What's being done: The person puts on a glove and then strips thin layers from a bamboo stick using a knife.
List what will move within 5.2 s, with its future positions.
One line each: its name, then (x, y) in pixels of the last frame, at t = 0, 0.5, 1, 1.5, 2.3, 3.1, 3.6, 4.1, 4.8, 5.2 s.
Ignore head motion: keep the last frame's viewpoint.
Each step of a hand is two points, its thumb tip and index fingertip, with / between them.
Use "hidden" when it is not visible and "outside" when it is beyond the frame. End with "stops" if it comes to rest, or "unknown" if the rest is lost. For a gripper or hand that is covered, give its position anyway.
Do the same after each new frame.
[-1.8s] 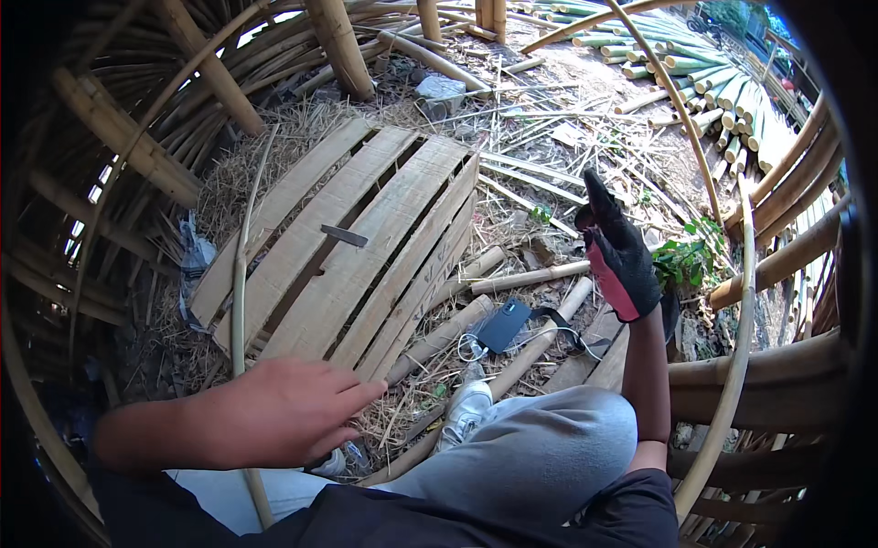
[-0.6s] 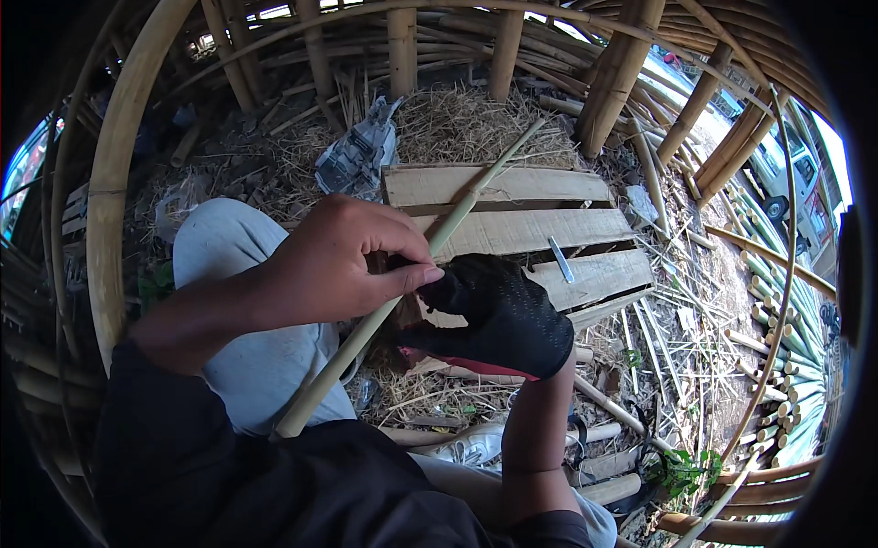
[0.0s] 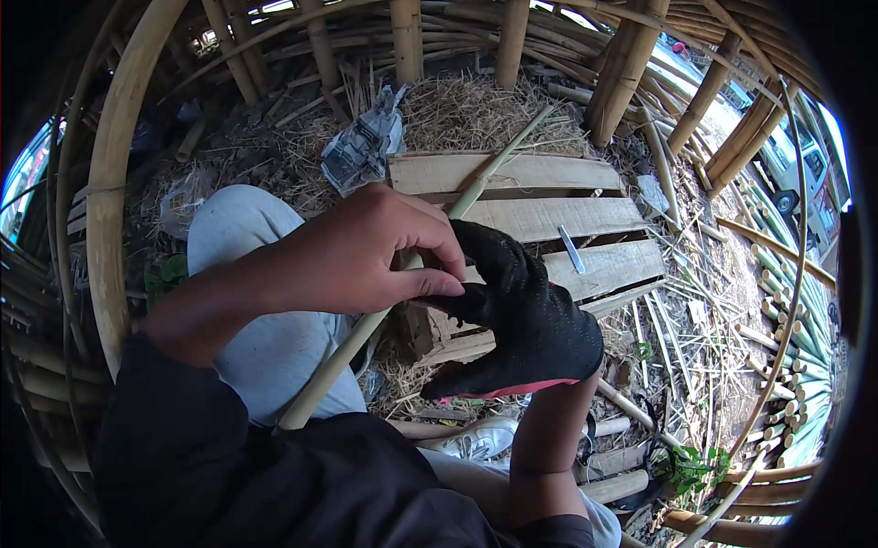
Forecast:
long split bamboo stick: (409, 267) (409, 267) (409, 267) (409, 267) (425, 267) (410, 252) (507, 269) (568, 283) (462, 241) (467, 313)
small metal knife: (571, 249) (571, 249) (571, 249) (571, 249) (571, 243) (597, 213) (632, 225) (665, 238) (567, 205) (577, 227)
left hand: (450, 287)/(457, 268) (467, 311)/(474, 298) (464, 316)/(464, 305) (456, 341)/(486, 301) (425, 262)/(422, 237) (414, 264)/(424, 238) (454, 286)/(465, 275) (444, 295)/(445, 309) (420, 246)/(429, 289) (438, 322)/(422, 354)
right hand: (428, 345)/(439, 268) (427, 357)/(437, 285) (417, 355)/(424, 284) (416, 356)/(422, 290) (572, 238)/(588, 243) (600, 213)/(596, 221) (641, 222)/(625, 224) (676, 240)/(664, 227) (563, 188)/(526, 211) (590, 249)/(592, 234)

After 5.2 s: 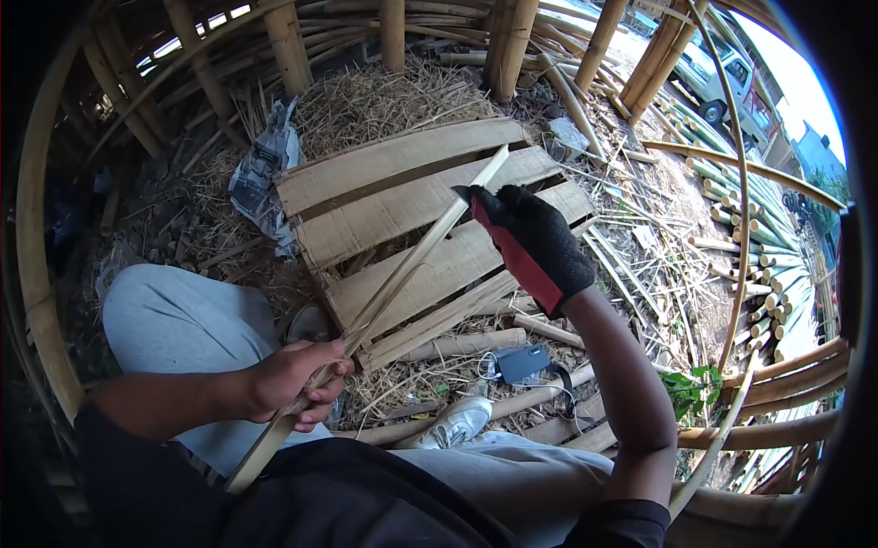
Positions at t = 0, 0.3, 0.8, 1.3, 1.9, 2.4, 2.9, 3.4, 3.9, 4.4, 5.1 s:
long split bamboo stick: (368, 321) (391, 358) (402, 361) (396, 358) (391, 354) (380, 359) (379, 340) (384, 323) (379, 342) (393, 346) (383, 351)
small metal knife: (466, 196) (457, 290) (470, 294) (442, 308) (436, 327) (454, 343) (479, 365) (490, 300) (497, 259) (412, 329) (413, 309)
left hand: (340, 338)/(337, 373) (373, 369)/(365, 404) (372, 354)/(390, 393) (381, 353)/(380, 389) (380, 349)/(384, 384) (372, 346)/(378, 383) (367, 340)/(371, 372) (364, 332)/(366, 361) (367, 341)/(363, 373) (377, 350)/(381, 381) (374, 349)/(379, 381)
right hand: (482, 215)/(483, 198) (484, 307)/(473, 291) (494, 309)/(482, 297) (458, 315)/(454, 327) (465, 308)/(434, 333) (388, 353)/(365, 344) (462, 368)/(474, 337) (646, 207)/(645, 231) (513, 273)/(504, 267) (432, 320)/(439, 320) (443, 314)/(441, 312)

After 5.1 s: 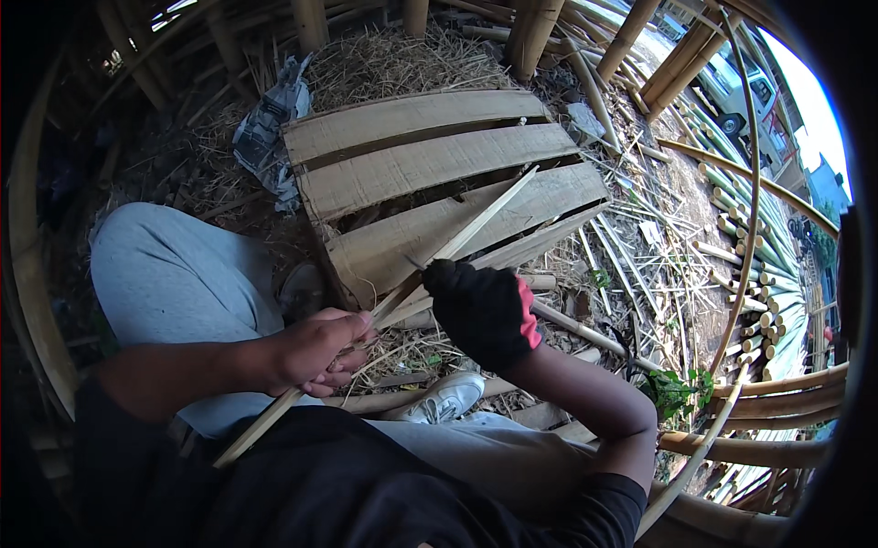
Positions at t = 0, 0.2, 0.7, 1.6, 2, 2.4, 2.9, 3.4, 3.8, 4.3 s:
long split bamboo stick: (380, 312) (379, 309) (381, 309) (382, 312) (382, 313) (381, 313) (382, 315) (391, 308) (394, 292) (394, 293)
small metal knife: (418, 267) (424, 256) (457, 226) (467, 217) (427, 248) (502, 193) (486, 204) (529, 171) (538, 142) (557, 130)
right hand: (448, 277)/(445, 275) (442, 264)/(456, 269) (472, 243)/(471, 239) (468, 237)/(468, 232) (454, 255)/(453, 249) (509, 201)/(505, 195) (514, 209)/(508, 204) (548, 180)/(540, 170) (553, 151)/(553, 148) (568, 138)/(568, 137)

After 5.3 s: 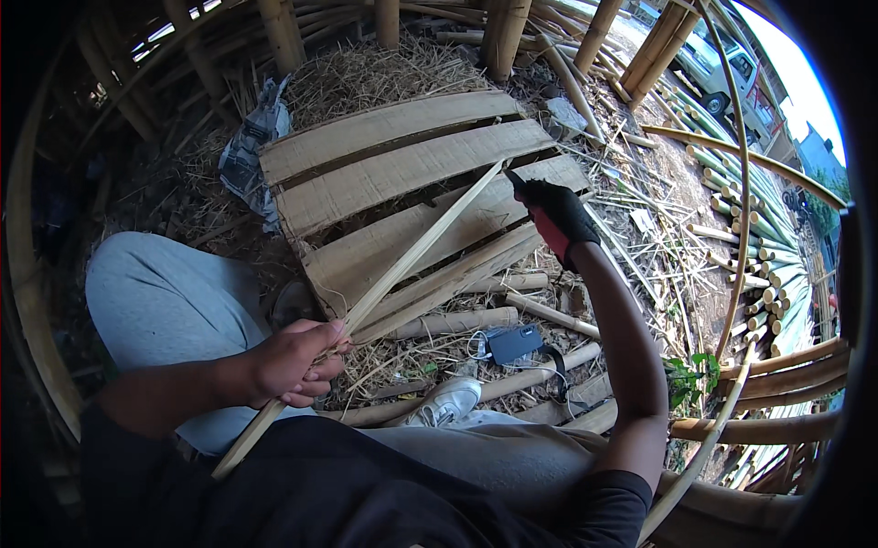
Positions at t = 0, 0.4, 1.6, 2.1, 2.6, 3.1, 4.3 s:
long split bamboo stick: (359, 314) (349, 305) (285, 249) (333, 290) (355, 311) (356, 316) (351, 323)
small metal knife: (516, 181) (496, 179) (347, 301) (595, 170) (502, 177) (496, 166) (465, 198)
left hand: (345, 314)/(338, 350) (340, 305)/(334, 341) (269, 250)/(274, 288) (313, 292)/(311, 330) (340, 309)/(338, 350) (340, 315)/(341, 354) (344, 316)/(341, 354)
right hand: (530, 192)/(524, 196) (502, 184)/(505, 207) (361, 316)/(350, 315) (590, 174)/(579, 177) (509, 180)/(513, 203) (497, 159)/(512, 181) (462, 191)/(482, 224)

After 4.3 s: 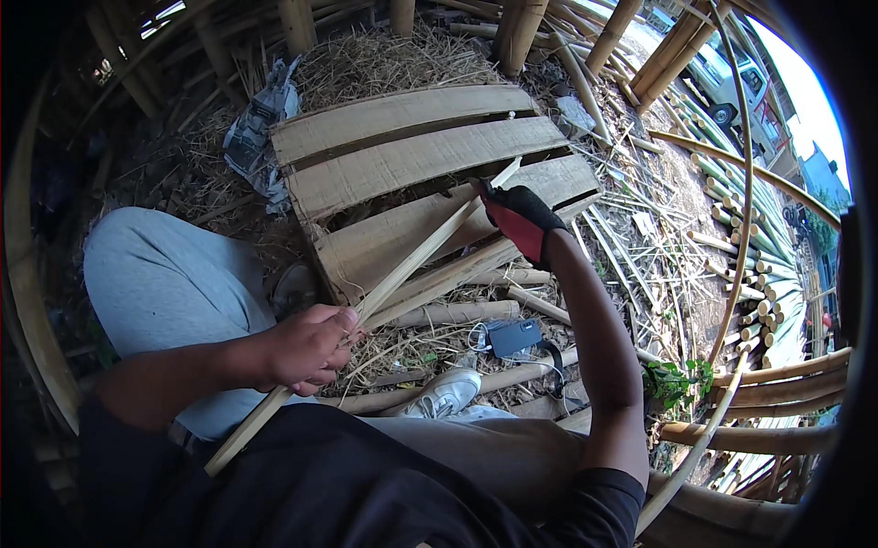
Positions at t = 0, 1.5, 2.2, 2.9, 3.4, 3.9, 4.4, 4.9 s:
long split bamboo stick: (365, 310) (360, 303) (406, 307) (383, 299) (382, 299) (380, 301) (379, 306) (378, 293)
small metal knife: (480, 189) (502, 175) (562, 131) (503, 190) (487, 193) (486, 202) (493, 223) hidden
left hand: (359, 302)/(353, 341) (352, 299)/(349, 336) (362, 333)/(365, 372) (357, 313)/(363, 344) (362, 313)/(364, 345) (356, 321)/(355, 339) (357, 329)/(355, 345) (359, 312)/(356, 330)
right hand: (479, 182)/(495, 216) (505, 182)/(493, 198) (560, 146)/(545, 168) (511, 198)/(512, 218) (497, 197)/(500, 232) (489, 193)/(499, 230) (503, 235)/(488, 236) (480, 275)/(468, 311)

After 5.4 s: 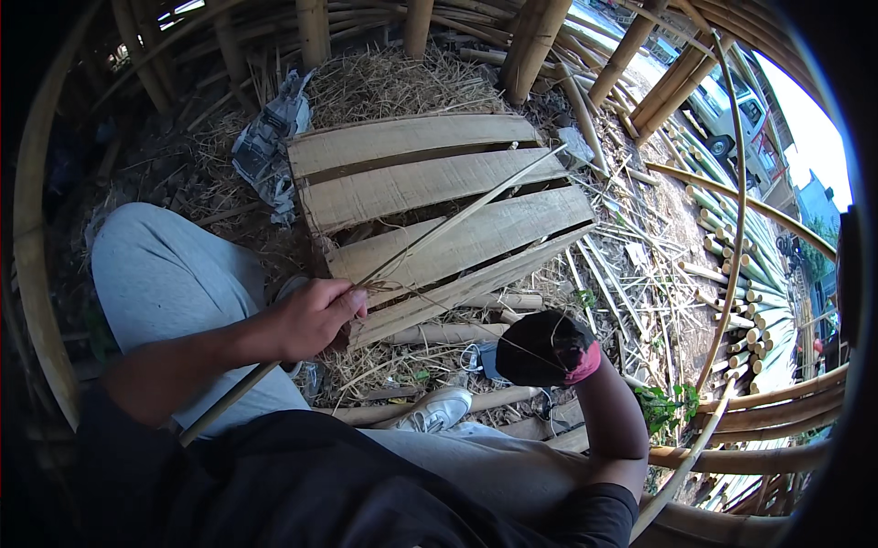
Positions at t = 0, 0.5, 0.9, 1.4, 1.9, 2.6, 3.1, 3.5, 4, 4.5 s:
long split bamboo stick: (368, 282) (357, 286) (368, 294) (364, 286) (359, 266) (321, 222) (307, 190) (316, 164) (346, 170) (322, 207)
small metal knife: hidden hidden hidden (515, 230) (457, 266) (501, 181) (532, 117) (478, 221) (435, 197) (411, 193)
left hand: (363, 292)/(357, 314) (351, 289)/(348, 318) (362, 297)/(357, 325) (361, 294)/(356, 321) (349, 271)/(352, 305) (317, 220)/(324, 259) (296, 193)/(310, 234) (301, 167)/(320, 211) (332, 187)/(347, 223) (326, 204)/(337, 231)
right hand: (538, 357)/(512, 335) (582, 220)/(549, 205) (545, 234)/(517, 267) (505, 231)/(485, 259) (443, 286)/(439, 296) (664, 116)/(638, 111) (543, 130)/(524, 124) (485, 214)/(478, 226) (481, 172)/(424, 214) (461, 155)/(416, 205)

